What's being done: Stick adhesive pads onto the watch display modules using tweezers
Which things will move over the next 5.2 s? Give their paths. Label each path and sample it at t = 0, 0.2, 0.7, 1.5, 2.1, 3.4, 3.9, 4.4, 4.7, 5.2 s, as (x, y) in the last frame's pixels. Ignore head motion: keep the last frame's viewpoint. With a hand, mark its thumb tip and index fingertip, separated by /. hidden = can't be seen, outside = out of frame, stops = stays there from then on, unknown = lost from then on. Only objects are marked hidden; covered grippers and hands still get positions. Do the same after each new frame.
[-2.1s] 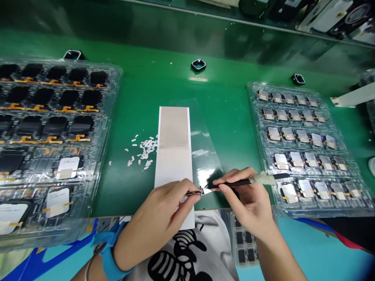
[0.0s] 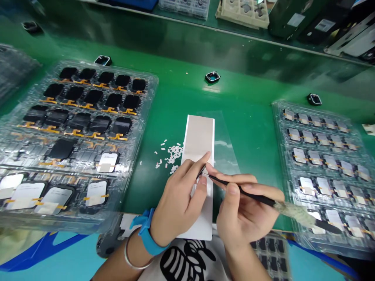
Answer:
black tweezers with taped grip: (267, 201) (268, 203) (271, 208) (273, 208) (272, 211) hidden hidden (244, 191) (231, 228) (202, 212)
watch display module with orange flex cable: (200, 173) (200, 173) (200, 173) (200, 175) (200, 176) (74, 163) (85, 156) stops
watch display module with orange flex cable: (62, 149) (62, 149) (62, 149) (62, 149) (62, 149) hidden (59, 152) (73, 171) (178, 181) (178, 177)
left hand: (203, 176)/(212, 152) (201, 176)/(213, 151) (200, 176)/(213, 152) (202, 177)/(216, 151) (201, 177)/(214, 149) (65, 160)/(75, 167) (66, 149)/(58, 143) (85, 173)/(97, 141) (183, 177)/(187, 178) (188, 173)/(190, 176)
right hand: (232, 184)/(248, 190) (229, 183)/(245, 189) (229, 186)/(246, 194) (228, 190)/(254, 195) (224, 190)/(245, 194) unknown

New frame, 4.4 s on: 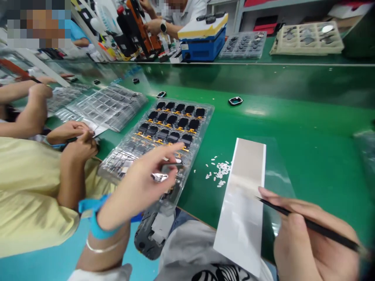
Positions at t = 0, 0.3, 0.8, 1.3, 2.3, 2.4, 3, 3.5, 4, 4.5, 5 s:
black tweezers with taped grip: (311, 225) (294, 255) (256, 231) (252, 169) (274, 181) (272, 181) (330, 215) (324, 213) (342, 222) (365, 241) (347, 239)
watch display module with orange flex cable: (171, 165) (232, 193) (231, 191) (232, 192) (230, 188) (230, 188) (250, 220) (253, 224) (252, 215) (245, 201) (246, 201)
beige adhesive pad: hidden hidden hidden hidden hidden hidden hidden hidden (264, 204) (267, 203) (256, 201)
left hand: (175, 168)/(183, 149) (236, 192)/(241, 193) (240, 190)/(241, 193) (235, 187)/(232, 187) (231, 185)/(229, 183) (232, 186)/(229, 183) (250, 222)/(259, 223) (249, 226)/(262, 229) (251, 219)/(258, 216) (252, 198)/(248, 195) (243, 193)/(245, 191)
right hand: (292, 213)/(290, 210) (262, 205)/(260, 198) (251, 194)/(244, 187) (233, 175)/(235, 179) (237, 182)/(240, 194) (237, 182)/(238, 194) (291, 201)/(289, 203) (288, 200)/(291, 205) (305, 210)/(311, 214) (316, 219)/(324, 222) (303, 217)/(313, 221)

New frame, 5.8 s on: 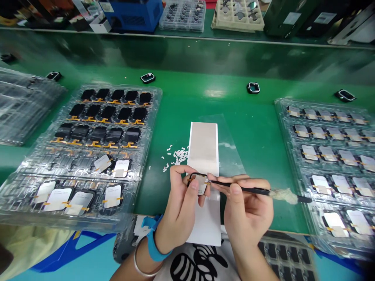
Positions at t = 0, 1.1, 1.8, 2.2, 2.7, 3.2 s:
black tweezers with taped grip: (261, 191) (281, 202) (280, 201) (310, 216) (295, 229) (291, 225)
watch display module with orange flex cable: (197, 183) (228, 221) (227, 221) (220, 204) (212, 191) (211, 189)
left hand: (193, 179)/(197, 177) (225, 222)/(232, 221) (222, 223)/(231, 220) (226, 205)/(234, 204) (215, 192)/(225, 164) (215, 195)/(223, 164)
right hand: (233, 183)/(240, 185) (251, 206)/(254, 202) (250, 205)/(255, 203) (272, 207)/(287, 211) (247, 206)/(267, 215) (240, 204)/(260, 209)

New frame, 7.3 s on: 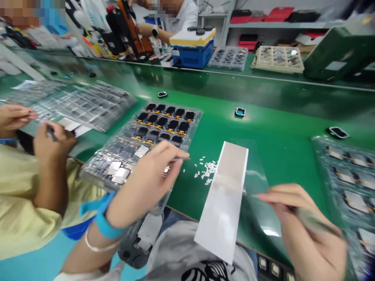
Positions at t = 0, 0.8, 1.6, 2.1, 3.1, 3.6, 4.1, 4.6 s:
black tweezers with taped grip: (302, 215) (223, 205) (250, 167) (250, 172) (248, 174) (244, 163) (282, 202) (304, 211)
watch display module with orange flex cable: (176, 159) (213, 181) (212, 180) (213, 179) (213, 181) (224, 197) (233, 222) (231, 207)
left hand: (180, 160)/(187, 158) (223, 181)/(224, 183) (218, 178)/(214, 179) (215, 177)/(215, 180) (219, 180)/(216, 180) (224, 198)/(227, 196) (229, 221)/(232, 224) (231, 211)/(236, 210)
right hand: (273, 201)/(259, 197) (233, 182)/(224, 180) (221, 176)/(222, 181) (220, 177)/(220, 184) (222, 178)/(223, 187) (233, 163)/(235, 176) (250, 194)/(252, 194) (271, 200)/(277, 203)

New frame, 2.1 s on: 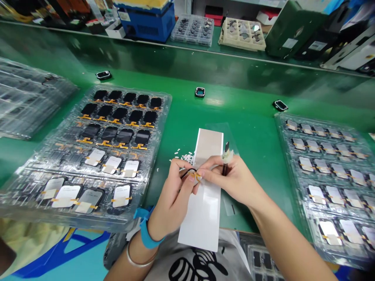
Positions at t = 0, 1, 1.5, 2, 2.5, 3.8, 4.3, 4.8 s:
black tweezers with taped grip: (226, 159) (225, 162) (220, 150) (257, 181) (275, 187) (299, 202) hidden hidden
watch display module with orange flex cable: (189, 175) (190, 176) (203, 190) (215, 210) (211, 198) (200, 220) hidden hidden
left hand: (191, 172)/(192, 174) (196, 174)/(193, 174) (203, 191)/(206, 189) (211, 210)/(214, 213) (212, 201)/(216, 200) (208, 211)/(203, 209) unknown
right hand: (195, 172)/(197, 178) (199, 171)/(201, 181) (208, 152)/(212, 166) (229, 180)/(230, 179) (248, 182)/(253, 184) (260, 190)/(269, 193) unknown

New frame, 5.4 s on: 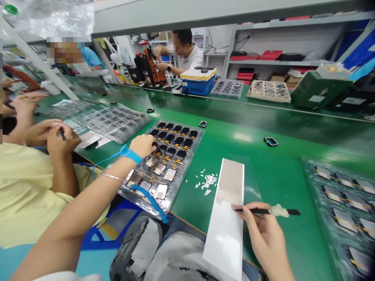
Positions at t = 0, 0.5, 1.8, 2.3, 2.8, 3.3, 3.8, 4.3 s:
black tweezers with taped grip: (267, 212) (248, 206) (220, 186) (237, 183) (236, 188) (237, 179) (235, 184) (236, 186)
watch display module with orange flex cable: (154, 146) (200, 192) hidden hidden (159, 224) (207, 193) stops
left hand: (158, 145)/(157, 139) (203, 190)/(201, 191) unknown
right hand: (244, 210)/(245, 208) (235, 200)/(228, 196) (216, 187)/(209, 182) (223, 181)/(222, 176) (215, 186)/(217, 189) (215, 186)/(215, 194) stops

